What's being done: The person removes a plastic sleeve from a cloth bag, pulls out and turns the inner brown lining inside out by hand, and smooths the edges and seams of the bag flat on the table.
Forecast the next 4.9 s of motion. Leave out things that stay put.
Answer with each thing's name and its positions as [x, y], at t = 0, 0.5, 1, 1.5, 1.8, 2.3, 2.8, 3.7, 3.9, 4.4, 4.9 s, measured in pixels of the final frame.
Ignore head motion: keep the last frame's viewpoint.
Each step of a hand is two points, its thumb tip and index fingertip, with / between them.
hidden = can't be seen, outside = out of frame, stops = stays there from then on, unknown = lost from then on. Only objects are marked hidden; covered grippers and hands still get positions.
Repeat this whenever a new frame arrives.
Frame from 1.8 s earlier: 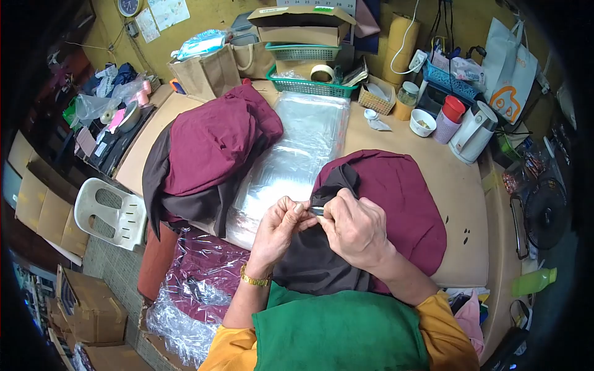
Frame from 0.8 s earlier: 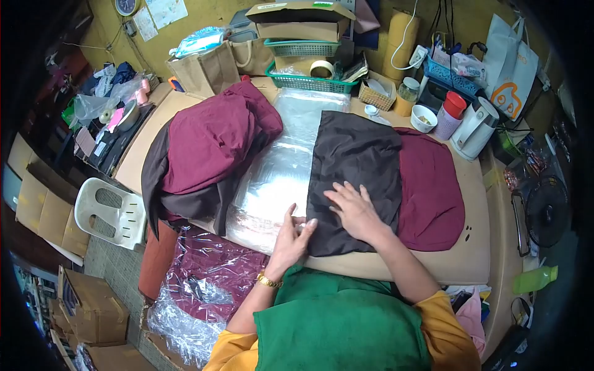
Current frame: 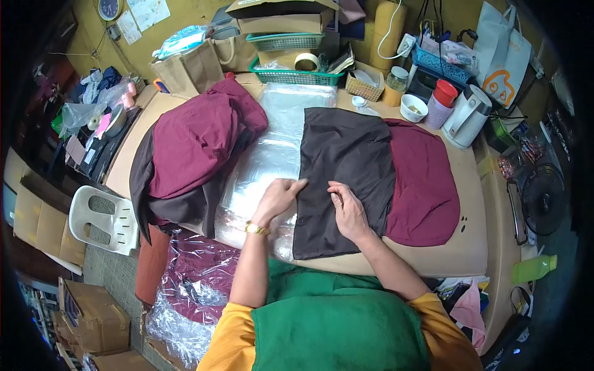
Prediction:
black thread snips: hidden hidden hidden hidden [310, 186] [299, 188] [316, 183] [324, 186] [326, 186] [325, 193] [305, 191]
left hand: [304, 179]/[292, 195] [189, 200]/[201, 220] [301, 171]/[297, 184] [267, 173]/[274, 187] [260, 178]/[270, 194] [263, 179]/[271, 192] [273, 193]/[264, 176] [294, 159]/[292, 166] [262, 163]/[265, 178] [297, 177]/[287, 189] [276, 189]/[280, 197]
right hand: [333, 197]/[333, 188] [332, 195]/[332, 193] [334, 188]/[332, 195] [324, 195]/[328, 193] [307, 193]/[308, 177] [300, 189]/[298, 184] [315, 183]/[321, 178] [320, 177]/[324, 177] [315, 182]/[321, 179] [314, 192]/[320, 185] [303, 198]/[303, 185]

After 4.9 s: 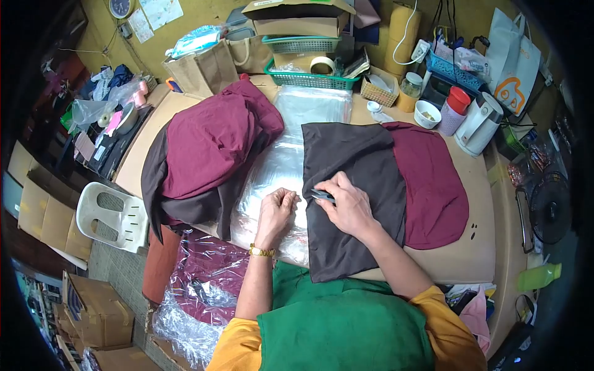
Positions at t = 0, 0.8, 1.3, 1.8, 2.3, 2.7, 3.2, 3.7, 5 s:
maroon cloth bag with dark brown lining: [384, 192] [383, 191] [383, 192] [386, 192] [386, 192] [387, 190] [387, 192] [392, 175] [395, 172]
black thread snips: [322, 196] [310, 179] [331, 172] [332, 177] [323, 189] [314, 200] [322, 183] hidden [330, 204]
left hand: [293, 193]/[296, 201] [276, 177]/[281, 179] [279, 174]/[279, 168] [291, 168]/[291, 186] [284, 174]/[288, 189] [279, 176]/[286, 191] [287, 186]/[275, 175] [314, 214]/[308, 225] [301, 219]/[300, 221]
right hand: [320, 202]/[321, 190] [314, 183]/[306, 170] [321, 170]/[327, 162] [323, 174]/[331, 165] [325, 176]/[322, 162] [310, 201]/[306, 192] [316, 192]/[320, 179] [333, 146]/[334, 142] [326, 210]/[329, 196]

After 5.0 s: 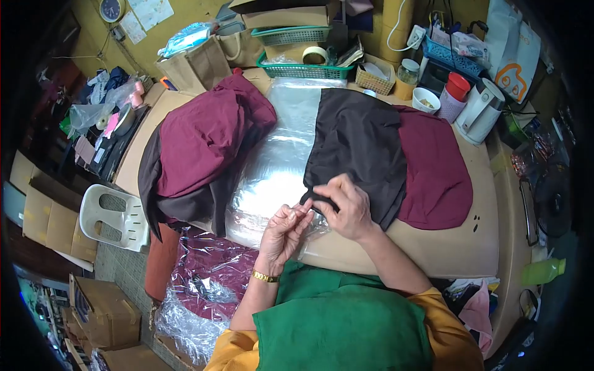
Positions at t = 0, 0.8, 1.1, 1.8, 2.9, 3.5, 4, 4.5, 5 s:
maroon cloth bag with dark brown lining: [388, 163] [389, 164] [392, 165] [385, 196] [345, 211] [348, 206] [348, 209] [345, 208] [305, 161]
black thread snips: [321, 198] [343, 195] [328, 193] [305, 189] hidden [394, 138] [402, 155] stops
left hand: [292, 214]/[291, 216] [269, 208]/[279, 209] [257, 231]/[269, 192] [317, 261]/[316, 247] [357, 282]/[357, 268] [340, 265]/[347, 264] [286, 216]/[282, 210] [294, 223]/[249, 183] [318, 235]/[298, 216]
right hand: [318, 204]/[320, 189] [320, 196]/[328, 185] [314, 213]/[323, 198] [302, 193]/[289, 181] [364, 182]/[359, 164] [395, 142]/[401, 135] [391, 192]/[399, 189] [374, 104]/[360, 99] [330, 86]/[297, 52]

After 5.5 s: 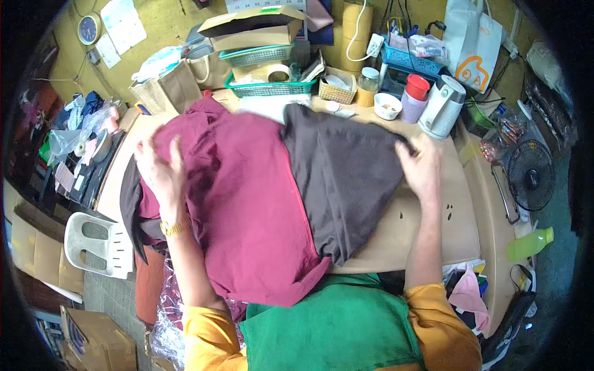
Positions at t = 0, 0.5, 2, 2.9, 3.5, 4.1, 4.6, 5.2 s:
maroon cloth bag with dark brown lining: [278, 195] [307, 207] [308, 214] [303, 215] [297, 217] [301, 215] [302, 214] [307, 212]
left hand: [172, 137]/[158, 125] [290, 184]/[284, 167] [316, 223]/[305, 218] [314, 223]/[304, 217] [317, 225]/[310, 203] [317, 225]/[306, 216] [313, 232]/[305, 217] [150, 259]/[123, 245]
right hand: [400, 143]/[408, 144] [357, 186]/[362, 176] [379, 199]/[391, 191] [320, 233]/[322, 234] [289, 220]/[295, 218] [304, 257]/[303, 249] [317, 178]/[325, 178] [381, 187]/[390, 175]

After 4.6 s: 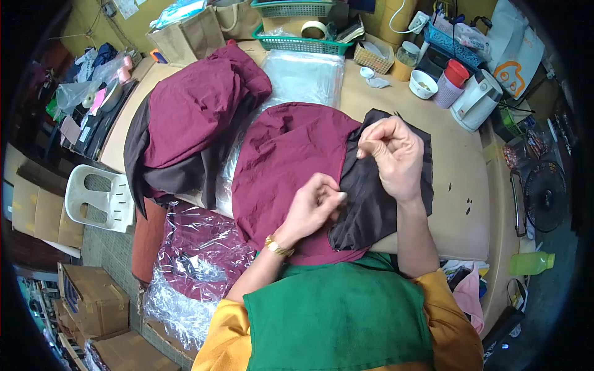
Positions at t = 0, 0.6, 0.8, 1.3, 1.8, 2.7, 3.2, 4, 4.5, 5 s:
maroon cloth bag with dark brown lining: [329, 178] [335, 177] [335, 177] [335, 181] [287, 143] [334, 194] [304, 196] [355, 178] [342, 151] [351, 166]
left hand: [339, 200]/[332, 182] [150, 214]/[121, 197] [217, 186]/[200, 168] [341, 188]/[329, 184] [275, 171]/[290, 165] [302, 164]/[308, 158] [295, 169]/[300, 160] [403, 278]/[414, 265] [353, 172]/[340, 187] [392, 204]/[386, 206]
right hand: [361, 139]/[370, 140] [414, 165]/[425, 154] [407, 184]/[418, 173] [408, 177]/[410, 177] [350, 187]/[342, 169] [333, 195]/[340, 192] [361, 227]/[363, 224] [328, 184]/[321, 170] [408, 168]/[427, 162] [381, 204]/[383, 200]

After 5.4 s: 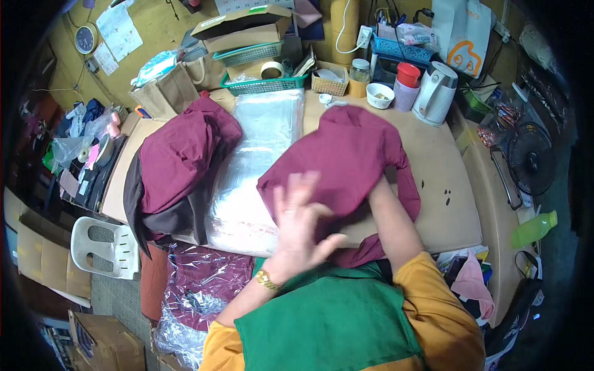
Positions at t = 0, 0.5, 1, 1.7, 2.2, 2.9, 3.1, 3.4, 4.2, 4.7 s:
maroon cloth bag with dark brown lining: [342, 176] [312, 171] [316, 179] [330, 184] [355, 194] [348, 208] [349, 209] [351, 202] [348, 204] [351, 199]
left hand: [339, 231]/[328, 209] [320, 233]/[320, 221] [312, 237]/[301, 219] [336, 242]/[335, 239] [305, 212]/[299, 192] [321, 188]/[324, 201] [312, 187]/[319, 194] [289, 205]/[287, 185] [280, 185]/[279, 188] [284, 188]/[282, 188]
right hand: [334, 154]/[335, 145] [298, 211]/[298, 202] [344, 171]/[349, 154] [322, 190]/[321, 177] [306, 216]/[300, 202] [355, 295]/[333, 284] [335, 246]/[325, 223] [323, 223]/[321, 200] [356, 231]/[354, 206] [380, 273]/[336, 248]

